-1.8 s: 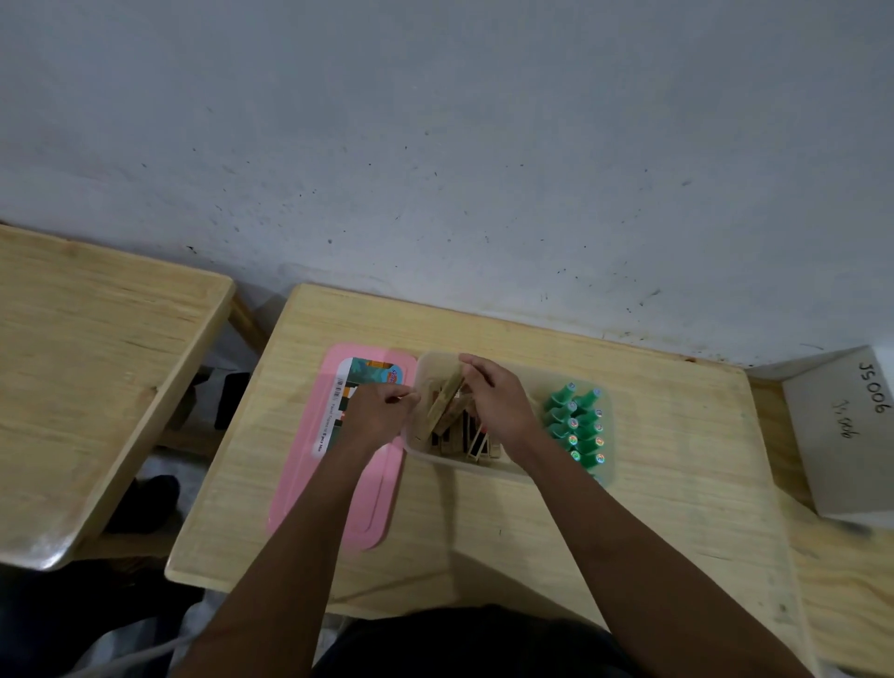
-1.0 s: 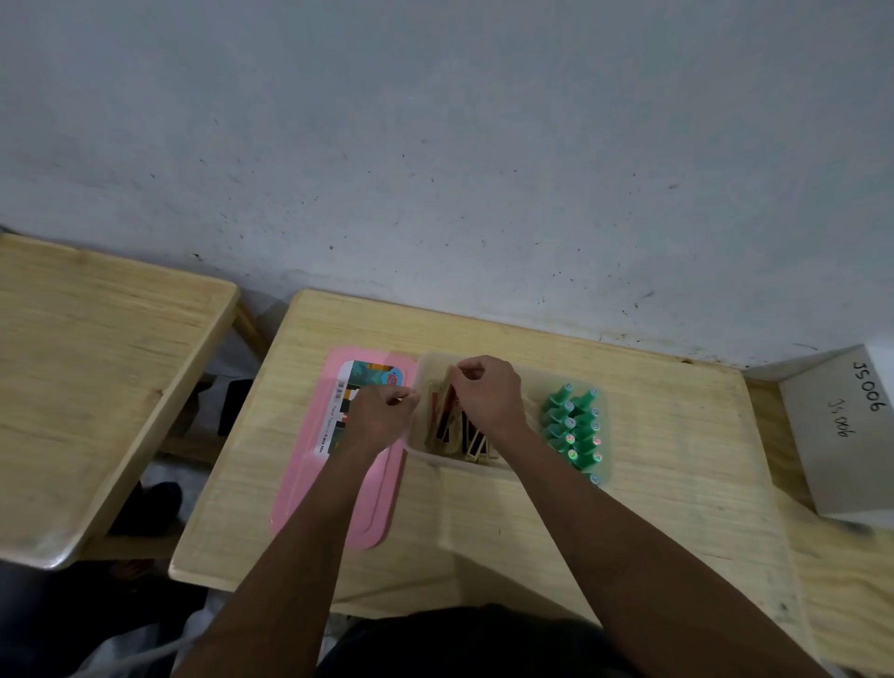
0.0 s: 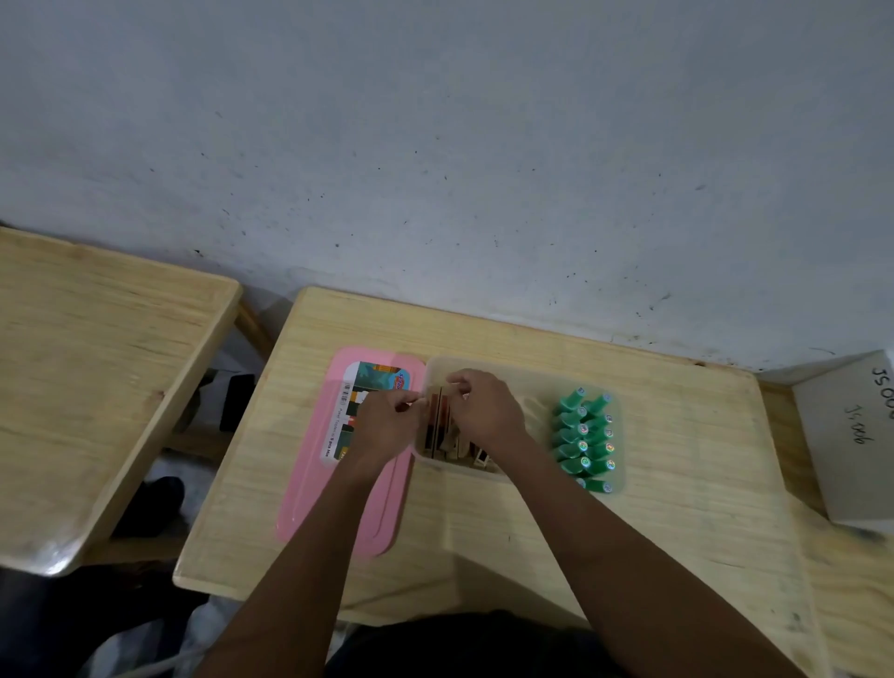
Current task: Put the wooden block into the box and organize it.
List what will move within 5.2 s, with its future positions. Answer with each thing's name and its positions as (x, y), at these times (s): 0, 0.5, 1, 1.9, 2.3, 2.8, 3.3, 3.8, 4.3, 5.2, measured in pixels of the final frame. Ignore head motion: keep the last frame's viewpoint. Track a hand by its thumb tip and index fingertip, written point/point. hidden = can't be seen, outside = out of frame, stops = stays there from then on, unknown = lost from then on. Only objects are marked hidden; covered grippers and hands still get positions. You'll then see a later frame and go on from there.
slim gold block with red stripe: hidden (502, 413) (499, 414) (499, 418) (445, 404) (432, 419) stops
slim gold block with red stripe: (460, 419) (460, 419) (460, 419) (460, 419) (460, 419) (460, 419) (474, 408) (480, 397) (485, 416) (473, 424)
left hand: (423, 398)/(418, 390) (423, 397)/(416, 390) (424, 399)/(417, 392) (423, 399)/(416, 390) (421, 399)/(425, 407) (422, 400)/(430, 407) (421, 400)/(427, 406) (424, 400)/(433, 421) stops
right hand: (458, 388)/(446, 380) (490, 426)/(504, 399) (487, 422)/(506, 396) (496, 431)/(499, 417) (433, 385)/(446, 415) (461, 403)/(475, 403) (474, 402)/(476, 430) (487, 425)/(494, 426) (495, 426)/(487, 415) (479, 411)/(466, 409)

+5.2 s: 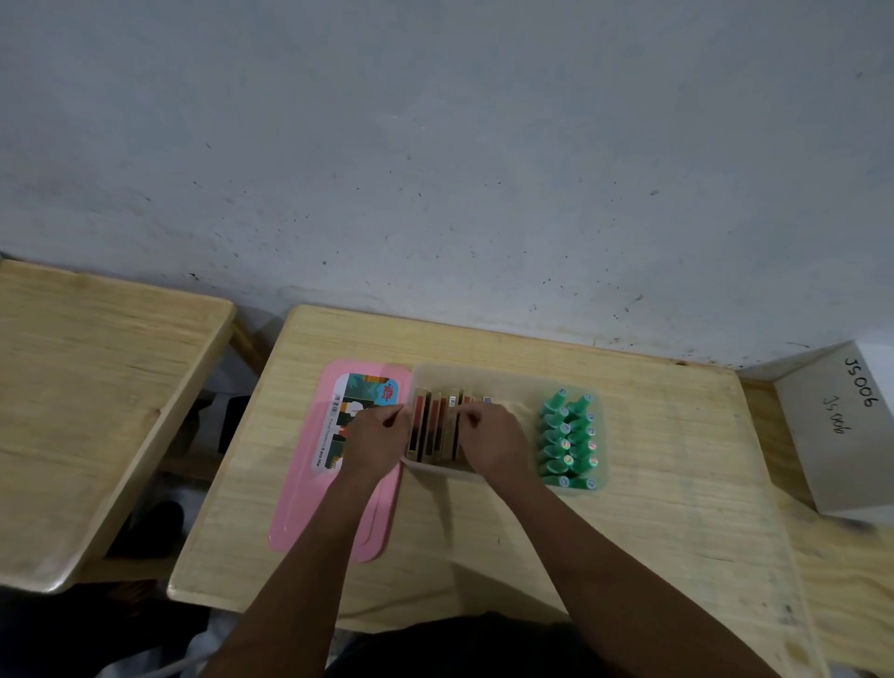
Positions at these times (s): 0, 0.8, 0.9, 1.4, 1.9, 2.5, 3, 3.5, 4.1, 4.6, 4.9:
right hand: (464, 414)/(452, 414) (459, 408)/(459, 395) (457, 409)/(459, 398) (459, 402)/(463, 396) (473, 399)/(480, 379) (458, 408)/(459, 393) (488, 394)/(485, 385) (477, 431)/(484, 457) (471, 447)/(482, 459) (468, 441)/(483, 437) (470, 434)/(490, 435)

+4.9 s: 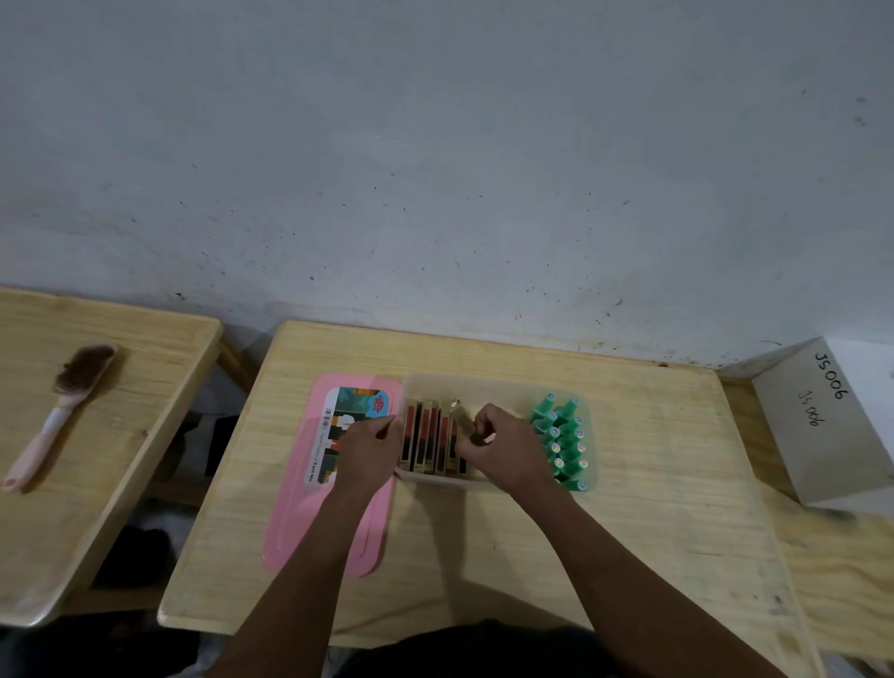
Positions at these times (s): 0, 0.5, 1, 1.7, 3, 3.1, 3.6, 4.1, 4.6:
slim gold block with red stripe: (464, 424) (462, 420) (437, 431) (443, 439) stops
left hand: (399, 417)/(404, 445) (398, 417)/(402, 439) (399, 417)/(400, 434) (400, 417)/(404, 438) (399, 417)/(402, 435) (400, 417)/(403, 435) (399, 418)/(404, 436) (400, 418)/(405, 432) (339, 448)/(306, 451)
right hand: (462, 442)/(481, 442) (455, 441)/(470, 423) (436, 437)/(429, 444) (460, 443)/(468, 429) (456, 418)/(449, 415) (453, 422)/(447, 413) (454, 435)/(452, 415) (440, 413)/(438, 402) (445, 469)/(446, 474)

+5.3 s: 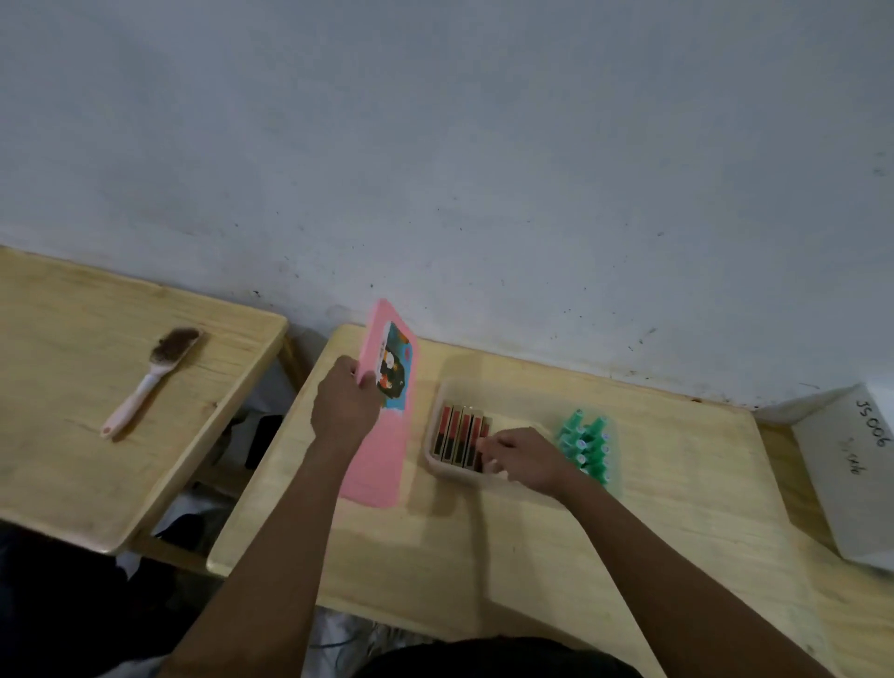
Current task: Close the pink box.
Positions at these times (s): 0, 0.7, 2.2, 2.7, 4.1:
pink lid with picture label: (383, 405) (519, 393) (525, 436) (523, 439) (539, 420)
left hand: (367, 370)/(360, 377) (413, 359)/(411, 361) (455, 399)/(450, 401) (474, 407)/(465, 379) (453, 389)/(457, 414)
right hand: (480, 439)/(481, 459) (603, 401)/(606, 397) (613, 424)/(610, 440) (579, 422)/(582, 402) (623, 431)/(619, 412)

